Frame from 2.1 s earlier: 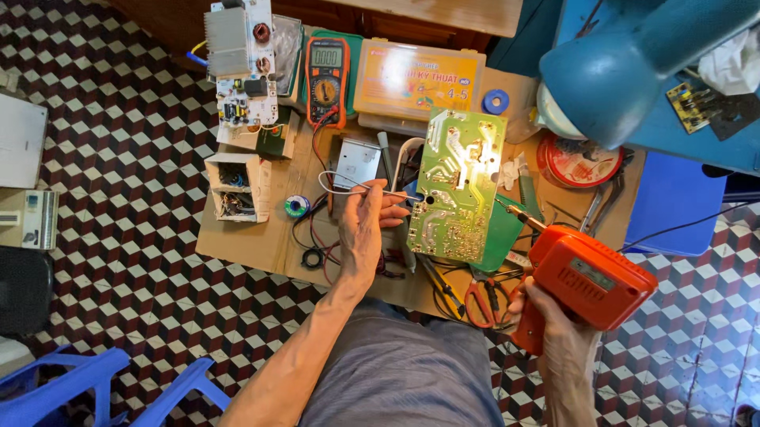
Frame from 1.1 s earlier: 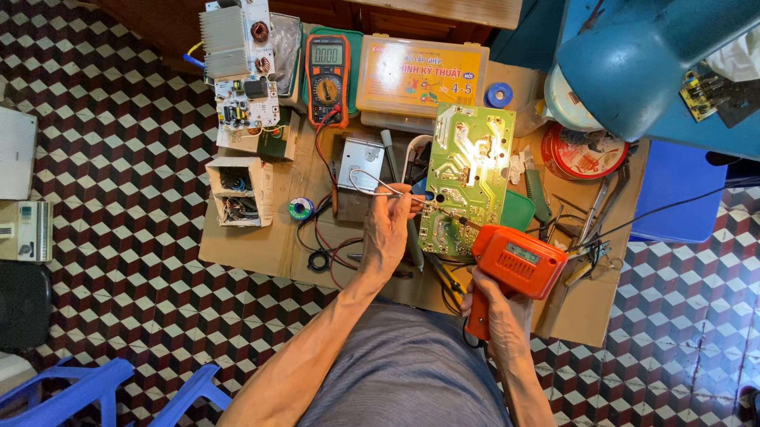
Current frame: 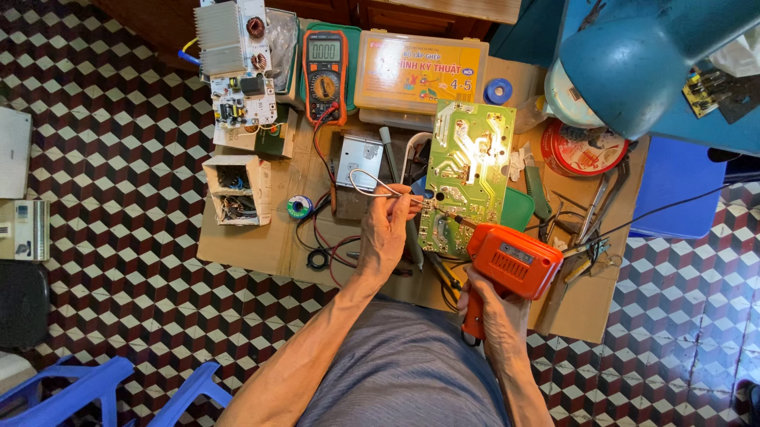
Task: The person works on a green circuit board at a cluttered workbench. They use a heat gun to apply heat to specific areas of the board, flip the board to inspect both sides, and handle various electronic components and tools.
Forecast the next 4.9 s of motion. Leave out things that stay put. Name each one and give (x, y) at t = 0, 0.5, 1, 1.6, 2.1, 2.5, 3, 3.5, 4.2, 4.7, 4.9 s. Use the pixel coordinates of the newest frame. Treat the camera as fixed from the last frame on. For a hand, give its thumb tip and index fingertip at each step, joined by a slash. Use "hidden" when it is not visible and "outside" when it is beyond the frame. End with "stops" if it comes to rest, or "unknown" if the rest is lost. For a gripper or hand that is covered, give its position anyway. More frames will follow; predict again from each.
orange soldering gun: (512, 262) (509, 267) (507, 270) (509, 271) (508, 273) (498, 253) (496, 225) (499, 235) (520, 251) stops
looped pale solder wire: (368, 184) (367, 183) (368, 184) (370, 184) (375, 185) (370, 186) (379, 185) (381, 186) (385, 189) (409, 198) (423, 200)
left hand: (405, 198)/(409, 191) (403, 197)/(407, 190) (405, 198)/(408, 193) (407, 198)/(409, 192) (410, 201)/(411, 194) (405, 200)/(408, 192) (410, 200)/(411, 193) (411, 199)/(412, 194) (414, 203)/(415, 197) (426, 208)/(422, 200) (433, 209)/(422, 183)
right hand: (471, 271)/(470, 269) (469, 275)/(469, 273) (468, 278)/(469, 273) (472, 280)/(471, 274) (470, 282)/(471, 274) (470, 275)/(483, 262) (478, 257)/(494, 255) (472, 264)/(490, 254) (481, 269)/(486, 267) (479, 269)/(482, 269) (477, 269)/(480, 270)

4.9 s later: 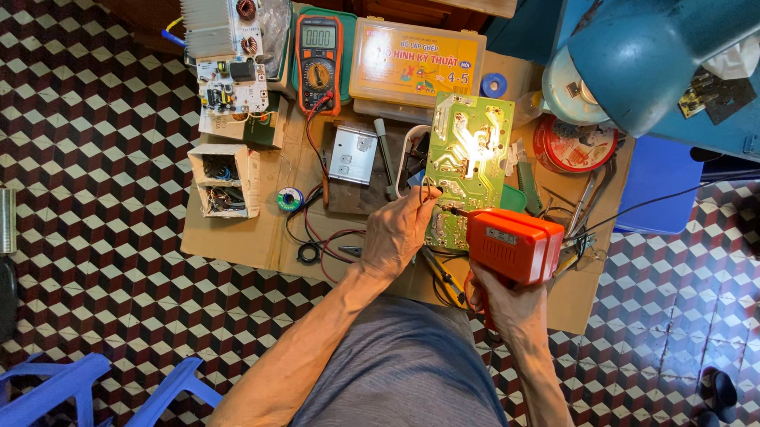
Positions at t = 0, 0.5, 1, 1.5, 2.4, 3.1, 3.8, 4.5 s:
looped pale solder wire: (423, 193) (424, 190) (414, 198) (413, 210) (406, 214) (414, 212) (414, 204) (432, 211)
left hand: (432, 203)/(422, 176) (432, 204)/(434, 184) (426, 206)/(427, 196) (426, 212)/(426, 201) (426, 212)/(425, 201) (429, 211)/(431, 199) (427, 209)/(429, 199) (434, 211)/(441, 198)
right hand: (475, 262)/(477, 263) (472, 265)/(473, 281) (471, 261)/(473, 268) (482, 259)/(478, 259) (479, 259)/(472, 259) stops

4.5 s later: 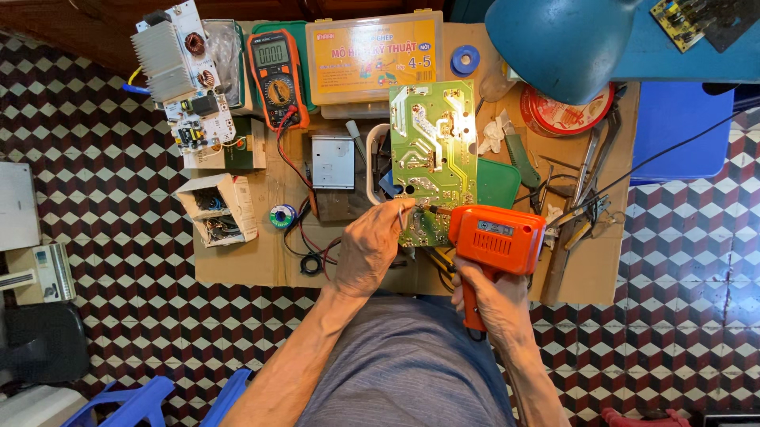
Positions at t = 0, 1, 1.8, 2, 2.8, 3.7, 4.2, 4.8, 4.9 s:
orange soldering gun: (494, 242) (511, 254) (592, 165) (589, 130) (580, 115) stops
green and white circuit board: (435, 164) (435, 164) (435, 164) (435, 164) (435, 164) (424, 167) (431, 167) (441, 161) (490, 151)
looped pale solder wire: (401, 216) (405, 213) (400, 203) (407, 202) (414, 189) (338, 202) (344, 208) stops
left hand: (404, 216)/(408, 202) (410, 212)/(409, 201) (407, 206)/(411, 189) (404, 208)/(405, 194) (423, 197)/(418, 189) (361, 214)/(359, 224) (399, 227)/(400, 221) (392, 265)/(398, 246) (404, 271)/(407, 246)
right hand: (461, 262)/(459, 261) (470, 266)/(463, 267) (563, 176)/(545, 184) (566, 146)/(550, 159) (547, 233)/(551, 225) (381, 235)/(441, 181) (455, 215)/(477, 204) (487, 259)/(496, 235) (518, 268)/(530, 244)

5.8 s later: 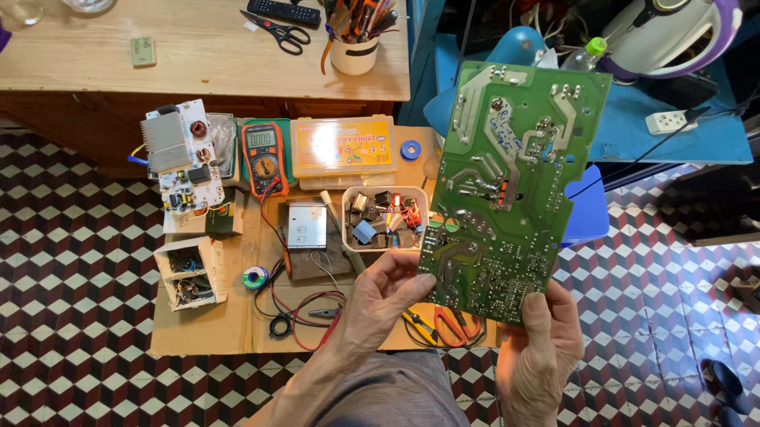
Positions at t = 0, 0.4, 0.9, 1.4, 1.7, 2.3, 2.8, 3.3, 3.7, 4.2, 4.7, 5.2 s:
green and white circuit board: (511, 193) (462, 254) (467, 253) (391, 244) (311, 230) (320, 200) (369, 196) (370, 199) (368, 205) (367, 205) (370, 204) (375, 206)
blue box capacitor: (365, 232) (365, 232) (365, 232) (364, 233) (364, 233) (403, 215) (442, 233) (431, 233) (434, 235) (440, 233) (429, 229) (404, 243)
left hand: (427, 280)/(430, 266) (432, 337)/(431, 306) (453, 307)/(471, 263) (346, 251)/(351, 248) (286, 243)/(296, 248) (293, 215)/(306, 222) (343, 201)/(350, 219) (344, 201)/(353, 218) (345, 204)/(355, 220) (342, 205)/(350, 224) (345, 205)/(350, 224) (357, 206)/(356, 230)
right hand: (536, 299)/(533, 280) (490, 324)/(493, 302) (510, 275)/(481, 255) (422, 247)/(400, 249) (367, 233)/(367, 215) (402, 222)/(402, 212) (452, 231)/(436, 218) (439, 235)/(433, 216) (451, 226)/(436, 234) (457, 225)/(431, 227) (439, 234)/(431, 216) (403, 256)/(410, 215)

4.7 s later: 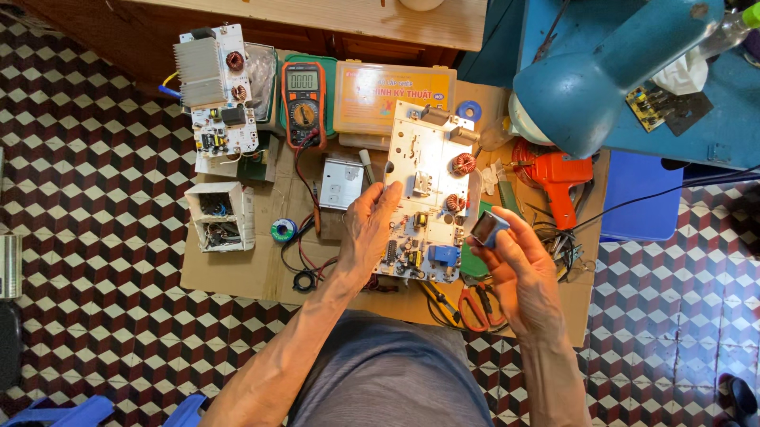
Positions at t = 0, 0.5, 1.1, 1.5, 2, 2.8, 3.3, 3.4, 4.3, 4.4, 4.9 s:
green and white circuit board: (427, 191) (434, 195) (437, 202) (443, 205) (451, 206) (456, 206) (467, 200) (462, 200) (464, 195) (467, 195) (459, 189)
blue box capacitor: (488, 228) (458, 241) (446, 249) (449, 252) (450, 254) (452, 256) (455, 253) (455, 251) (462, 244) (464, 245) (467, 239)
left hand: (397, 186)/(398, 206) (410, 190)/(404, 214) (418, 195)/(411, 216) (429, 195)/(423, 208) (435, 196)/(429, 206) (442, 198)/(435, 209) (455, 197)/(449, 204) (449, 196)/(442, 205) (454, 186)/(447, 202) (455, 187)/(448, 203) (429, 185)/(431, 200)
right hand: (504, 240)/(495, 214) (456, 258)/(474, 213) (451, 269)/(450, 236) (456, 270)/(457, 236) (459, 271)/(460, 238) (463, 271)/(462, 239) (463, 267)/(468, 234) (463, 266)/(469, 234) (481, 244)/(460, 229) (483, 245)/(462, 229) (486, 244)/(468, 225)

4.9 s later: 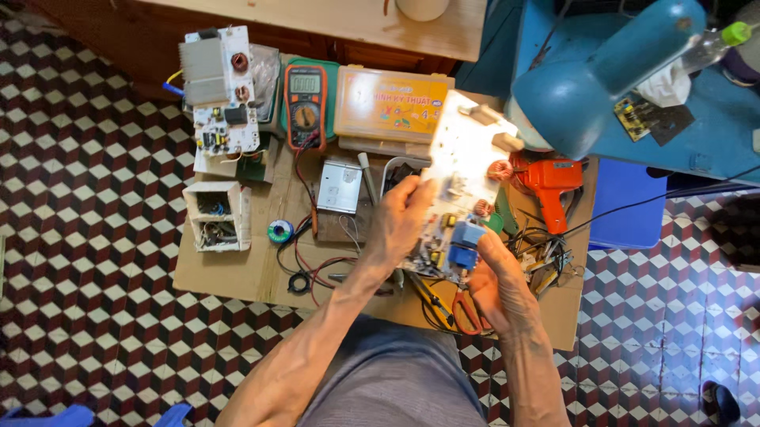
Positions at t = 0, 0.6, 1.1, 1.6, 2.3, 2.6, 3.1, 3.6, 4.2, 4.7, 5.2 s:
green and white circuit board: (460, 187) (417, 178) (414, 195) (403, 201) (406, 208) (402, 216) (449, 188) (458, 186) (455, 189) (461, 188) (448, 158)
blue box capacitor: (468, 235) (423, 211) (423, 206) (411, 213) (418, 219) (417, 228) (468, 225) (477, 223) (471, 228) (476, 218) (406, 162)
left hand: (430, 184)/(432, 199) (380, 183)/(393, 178) (408, 269)/(419, 201) (398, 271)/(407, 206) (413, 234)/(412, 200) (413, 244)/(414, 213) (459, 243)/(468, 212) (467, 239)/(474, 211) (459, 241)/(467, 211) (453, 271)/(469, 215) (413, 207)/(396, 160)
right hand: (486, 242)/(468, 223) (451, 255)/(431, 237) (439, 240)/(421, 235) (430, 248)/(410, 239) (440, 247)/(425, 237) (446, 247)/(426, 238) (484, 268)/(474, 246) (492, 258)/(487, 239) (482, 266)/(477, 244) (482, 254)/(468, 239) (454, 251)/(436, 219)

